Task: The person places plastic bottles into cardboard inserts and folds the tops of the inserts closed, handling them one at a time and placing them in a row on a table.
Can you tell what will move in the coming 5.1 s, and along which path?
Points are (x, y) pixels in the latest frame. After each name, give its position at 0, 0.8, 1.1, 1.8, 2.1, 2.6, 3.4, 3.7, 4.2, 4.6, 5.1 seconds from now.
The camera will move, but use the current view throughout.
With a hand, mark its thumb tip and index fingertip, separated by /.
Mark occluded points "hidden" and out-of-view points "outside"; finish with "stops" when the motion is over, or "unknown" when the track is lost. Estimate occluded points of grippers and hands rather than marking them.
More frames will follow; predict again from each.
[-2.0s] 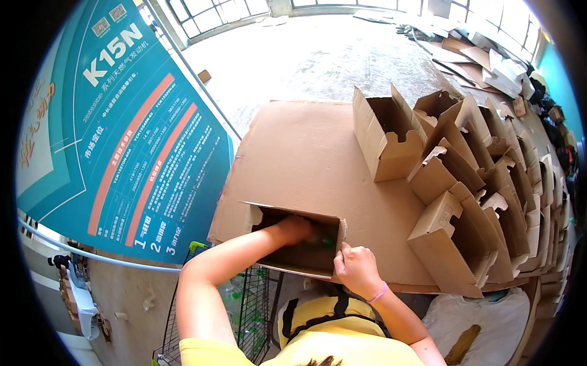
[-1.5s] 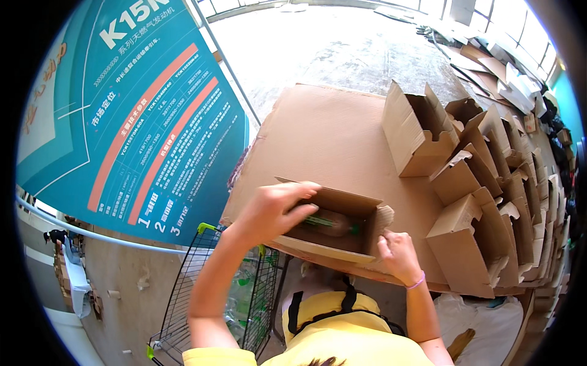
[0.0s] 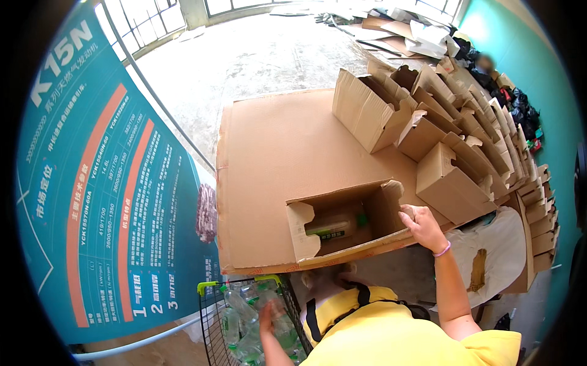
brown cardboard box: (347, 222) (348, 218) (348, 216) (367, 212) (356, 218) (347, 223) (310, 216) (287, 197) (236, 114) (238, 101) (232, 105)
clear plastic bottle with green cap: (271, 309) (344, 214) (340, 234) (340, 241) (340, 241) hidden hidden hidden hidden hidden hidden
left hand: (269, 302)/(274, 300) (344, 237)/(334, 200) (354, 246)/(334, 234) (343, 219)/(332, 196) (326, 269)/(312, 251) (321, 222)/(297, 191) (336, 276)/(316, 240) (323, 236)/(298, 214) (258, 132)/(238, 121) (248, 116)/(232, 104) (253, 216)/(241, 201)
right hand: (401, 214)/(402, 209) (390, 217)/(389, 214) (387, 216)/(390, 217) (395, 212)/(391, 198) (401, 234)/(387, 208) (370, 215)/(386, 189) (332, 169)/(320, 175) (299, 142)/(289, 144) (338, 194)/(325, 189) (405, 191)/(406, 175) (362, 118)/(367, 102)

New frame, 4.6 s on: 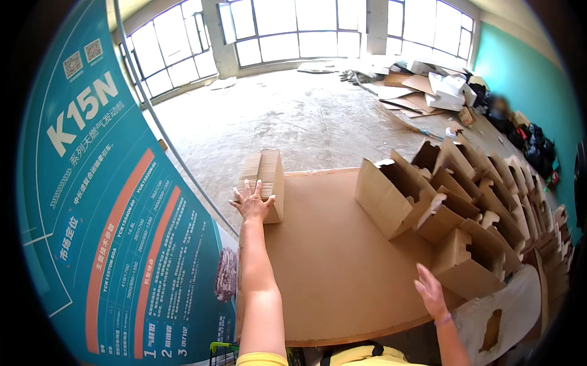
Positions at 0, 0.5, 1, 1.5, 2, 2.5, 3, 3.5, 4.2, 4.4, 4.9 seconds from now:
brown cardboard box: (393, 195) (389, 196) (354, 276) (362, 321) (363, 321) (362, 321) (354, 328) (357, 321) (360, 314) stops
clear plastic bottle with green cap: hidden hidden hidden (249, 363) (248, 365) (273, 344) (347, 316) (358, 313) stops
left hand: (273, 199)/(258, 184) (272, 297)/(262, 283) outside outside outside outside/(279, 336) (341, 331)/(343, 314) (352, 314)/(354, 305) outside/(274, 361) outside/(274, 360) (277, 360)/(276, 364)
right hand: (416, 282)/(419, 264) (382, 206)/(388, 188) (383, 297)/(392, 288) (396, 347)/(399, 341) (396, 345)/(397, 339) (392, 345)/(396, 340) (384, 350)/(388, 349) (385, 347)/(390, 344) (395, 340)/(396, 335) stops

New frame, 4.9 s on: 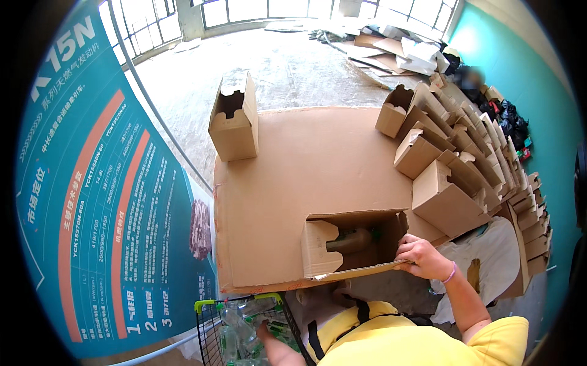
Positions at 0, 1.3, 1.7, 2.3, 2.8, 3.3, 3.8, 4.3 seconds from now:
brown cardboard box: (354, 244) (358, 237) (359, 240) (370, 239) (365, 242) (355, 245) (343, 230) (326, 218)
clear plastic bottle with green cap: hidden (244, 349) (288, 294) (353, 259) (355, 255) hidden hidden hidden
left hand: (264, 317)/(264, 322) (251, 349)/(246, 341) (320, 330)/(269, 257) (346, 271)/(354, 248) (336, 278)/(323, 252) (329, 249)/(322, 219) (344, 283)/(340, 246) (355, 263)/(345, 241)
right hand: (397, 269)/(396, 264) (389, 266)/(392, 261) (386, 271)/(388, 266) (387, 273)/(391, 265) (391, 263)/(390, 247) (388, 245)/(395, 225) (372, 194)/(365, 194) (334, 157)/(321, 167)

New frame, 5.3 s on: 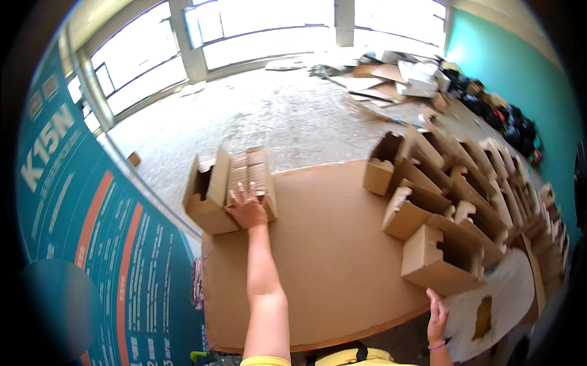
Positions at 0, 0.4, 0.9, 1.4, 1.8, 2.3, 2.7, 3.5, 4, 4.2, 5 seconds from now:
brown cardboard box: (442, 256) (443, 256) (393, 278) (316, 324) (314, 324) (314, 322) (322, 321) (316, 314) stops
clear plastic bottle with green cap: hidden hidden hidden hidden outside outside (259, 346) (310, 308) stops
left hand: (266, 197)/(249, 184) (256, 227)/(246, 208) (195, 361)/(194, 358) outside outside outside (288, 358)/(262, 323) (303, 310)/(310, 294) outside outside outside
right hand: (434, 299)/(427, 293) (451, 275)/(459, 254) (402, 305)/(402, 300) (337, 351)/(339, 348) (334, 349)/(333, 346) (350, 346)/(350, 337) (357, 340)/(358, 338) (353, 339)/(353, 337) unknown

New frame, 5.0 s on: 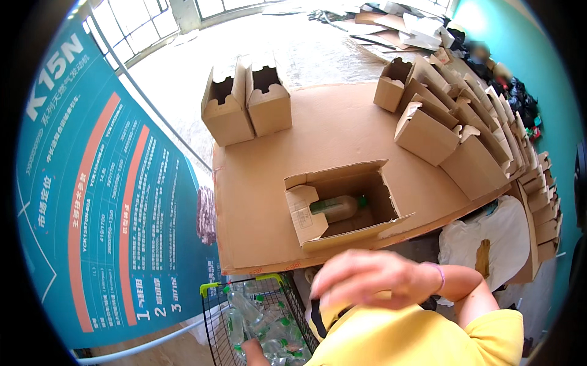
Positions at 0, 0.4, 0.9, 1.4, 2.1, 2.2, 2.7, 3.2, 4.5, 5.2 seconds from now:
brown cardboard box: (342, 205) (334, 207) (339, 208) (342, 207) (353, 201) (347, 205) (343, 212) (342, 209) (313, 89) (307, 87)
clear plastic bottle with green cap: hidden hidden (247, 260) (346, 211) (357, 220) (357, 220) hidden hidden hidden hidden
left hand: (260, 350)/(256, 347) (259, 341)/(262, 342) (273, 294)/(248, 236) (332, 235)/(329, 204) (317, 230)/(309, 204) (312, 247)/(301, 217) (309, 216)/(300, 182) (328, 245)/(327, 209) (331, 109)/(313, 99) (305, 110)/(293, 86)
right hand: (357, 300)/(336, 305) (377, 234)/(370, 219) (384, 235)/(381, 228) (381, 233)/(383, 228) (387, 229)/(396, 193) (382, 232)/(383, 205) (376, 216)/(385, 192) (387, 196)/(382, 186) (403, 180)/(398, 169) (480, 178)/(488, 159)

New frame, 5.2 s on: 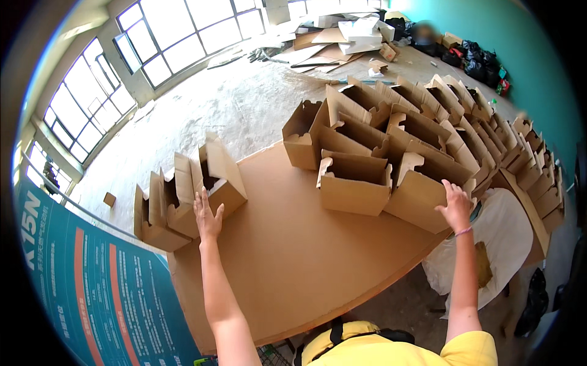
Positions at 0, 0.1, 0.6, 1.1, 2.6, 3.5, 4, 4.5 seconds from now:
brown cardboard box: (429, 189) (429, 192) (336, 282) (263, 321) (265, 313) (259, 311) (263, 309) (265, 310)
left hand: (223, 206)/(203, 187) (218, 236)/(204, 220) outside outside (271, 326)/(261, 295) (209, 358)/(206, 356) (274, 347)/(264, 348) (246, 347)/(240, 351)
right hand: (439, 207)/(444, 182) (437, 215)/(442, 204) (362, 310)/(353, 307) (292, 341)/(283, 339) (299, 331)/(304, 329) (297, 330)/(299, 330) (305, 329)/(299, 327) (309, 330)/(298, 326)

